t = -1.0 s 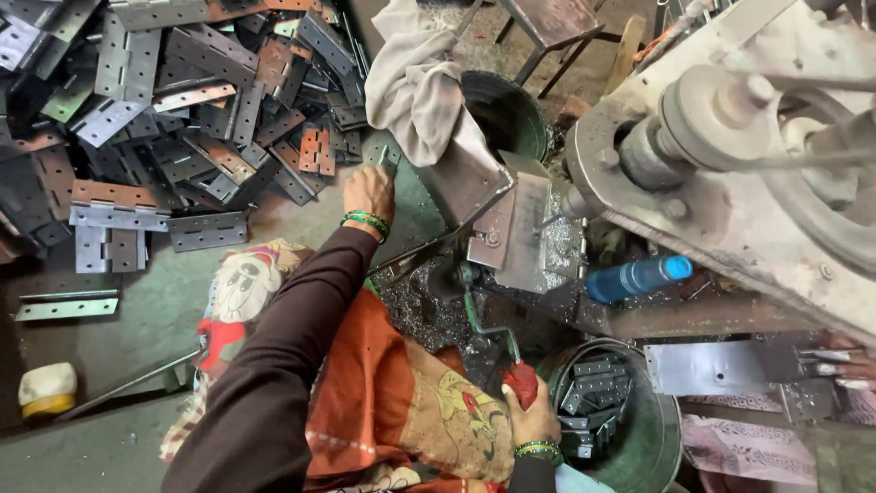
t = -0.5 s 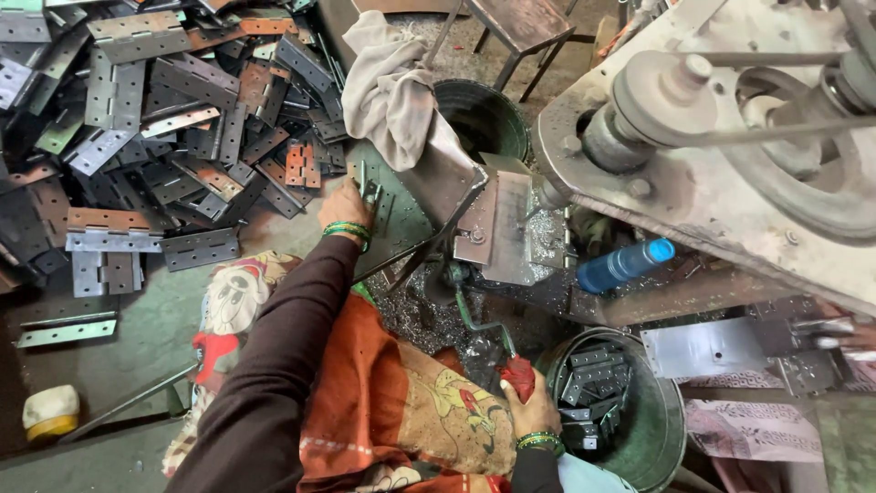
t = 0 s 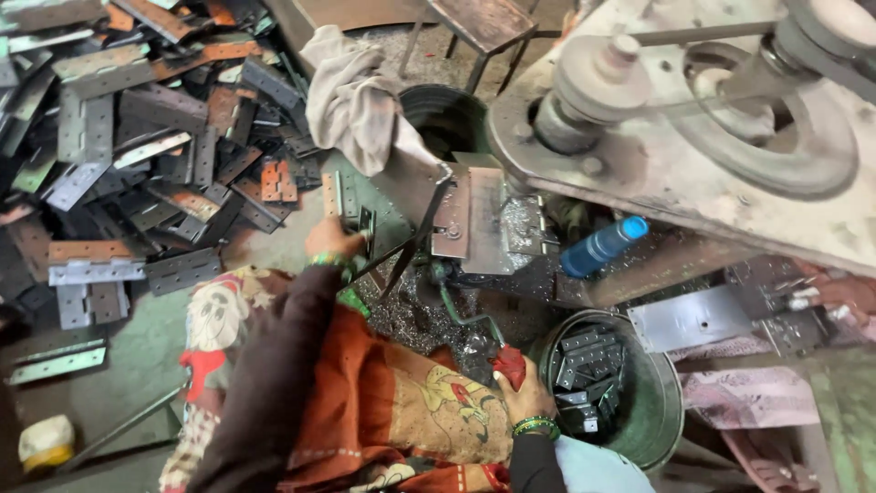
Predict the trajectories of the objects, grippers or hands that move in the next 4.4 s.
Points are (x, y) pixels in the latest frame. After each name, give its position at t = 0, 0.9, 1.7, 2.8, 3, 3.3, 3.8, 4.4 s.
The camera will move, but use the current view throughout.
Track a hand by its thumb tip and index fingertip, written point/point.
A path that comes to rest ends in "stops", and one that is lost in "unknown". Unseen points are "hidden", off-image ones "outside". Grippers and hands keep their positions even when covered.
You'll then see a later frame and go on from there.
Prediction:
small steel hinge: (364, 227) (480, 245) (484, 227) (487, 216) (486, 208) (485, 209) (486, 198) (488, 272)
metal crank with red handle: (506, 360) (505, 360) (522, 352) (518, 354) (523, 347) (508, 362) (506, 363) (500, 360)
left hand: (368, 234)/(347, 231) (485, 277)/(476, 242) (481, 249)/(483, 230) (485, 249)/(484, 219) (479, 233)/(484, 210) (480, 233)/(483, 209) (480, 221)/(481, 202) (466, 294)/(474, 270)
right hand: (497, 375)/(523, 354) (495, 378)/(521, 357) (516, 376)/(542, 362) (510, 370)/(537, 348) (514, 364)/(541, 349) (498, 380)/(525, 358) (496, 376)/(520, 352) (493, 375)/(518, 354)

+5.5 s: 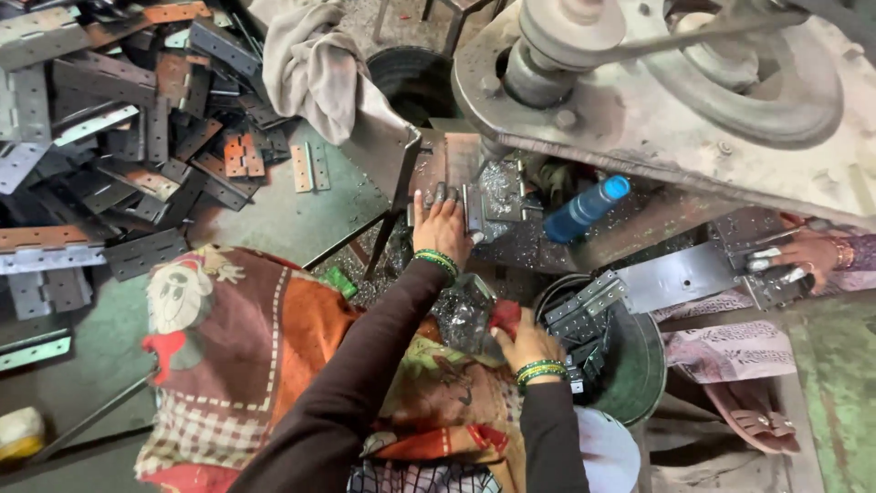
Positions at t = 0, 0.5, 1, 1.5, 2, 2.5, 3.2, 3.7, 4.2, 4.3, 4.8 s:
small steel hinge: (467, 208) (468, 202) (467, 191) (466, 178) (464, 164) (461, 174) hidden hidden hidden hidden hidden
small steel hinge: (309, 166) (309, 166) (309, 166) (309, 166) (309, 166) (309, 166) (309, 166) (353, 210) (354, 213) (370, 207) (357, 213)
metal crank with red handle: (504, 314) (501, 325) (496, 328) (496, 326) (495, 324) (502, 316) (496, 332) (503, 338) stops
left hand: (471, 241)/(456, 207) (460, 228)/(460, 201) (466, 217)/(461, 194) (457, 207)/(461, 181) (457, 193)/(461, 171) (467, 214)/(462, 178) (326, 188)/(307, 167) (354, 219)/(341, 209) (361, 208)/(336, 182) (375, 214)/(355, 192) (359, 217)/(345, 189)
right hand: (496, 334)/(522, 314) (494, 336)/(518, 316) (487, 347)/(512, 325) (486, 341)/(510, 323) (486, 333)/(512, 322) (496, 334)/(518, 317) (488, 345)/(513, 326) stops

